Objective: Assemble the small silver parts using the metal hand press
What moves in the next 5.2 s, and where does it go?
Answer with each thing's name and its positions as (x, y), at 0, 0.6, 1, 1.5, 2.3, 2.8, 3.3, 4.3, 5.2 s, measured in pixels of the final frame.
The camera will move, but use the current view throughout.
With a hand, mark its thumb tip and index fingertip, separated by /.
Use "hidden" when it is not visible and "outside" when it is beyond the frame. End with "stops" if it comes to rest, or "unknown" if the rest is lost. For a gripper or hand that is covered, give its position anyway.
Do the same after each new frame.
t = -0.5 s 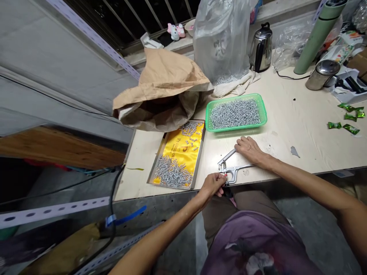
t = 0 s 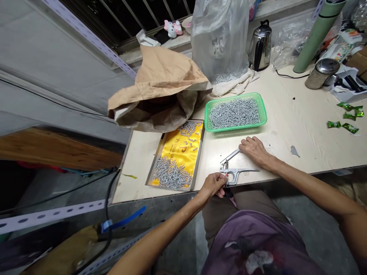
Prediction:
metal hand press pliers: (233, 170) (234, 170) (234, 170) (237, 163) (239, 160) (232, 160) (225, 161) hidden (223, 165)
left hand: (230, 178)/(225, 181) (230, 177)/(226, 181) (228, 175)/(225, 179) (237, 170)/(237, 155) (236, 161)/(235, 154) (256, 177)/(251, 164) (253, 177)/(251, 160) (253, 197)/(252, 182) (187, 164)/(191, 165)
right hand: (242, 148)/(242, 151) (243, 171)/(243, 154) (245, 173)/(244, 158) (242, 169)/(239, 156) (241, 160)/(239, 153) unknown

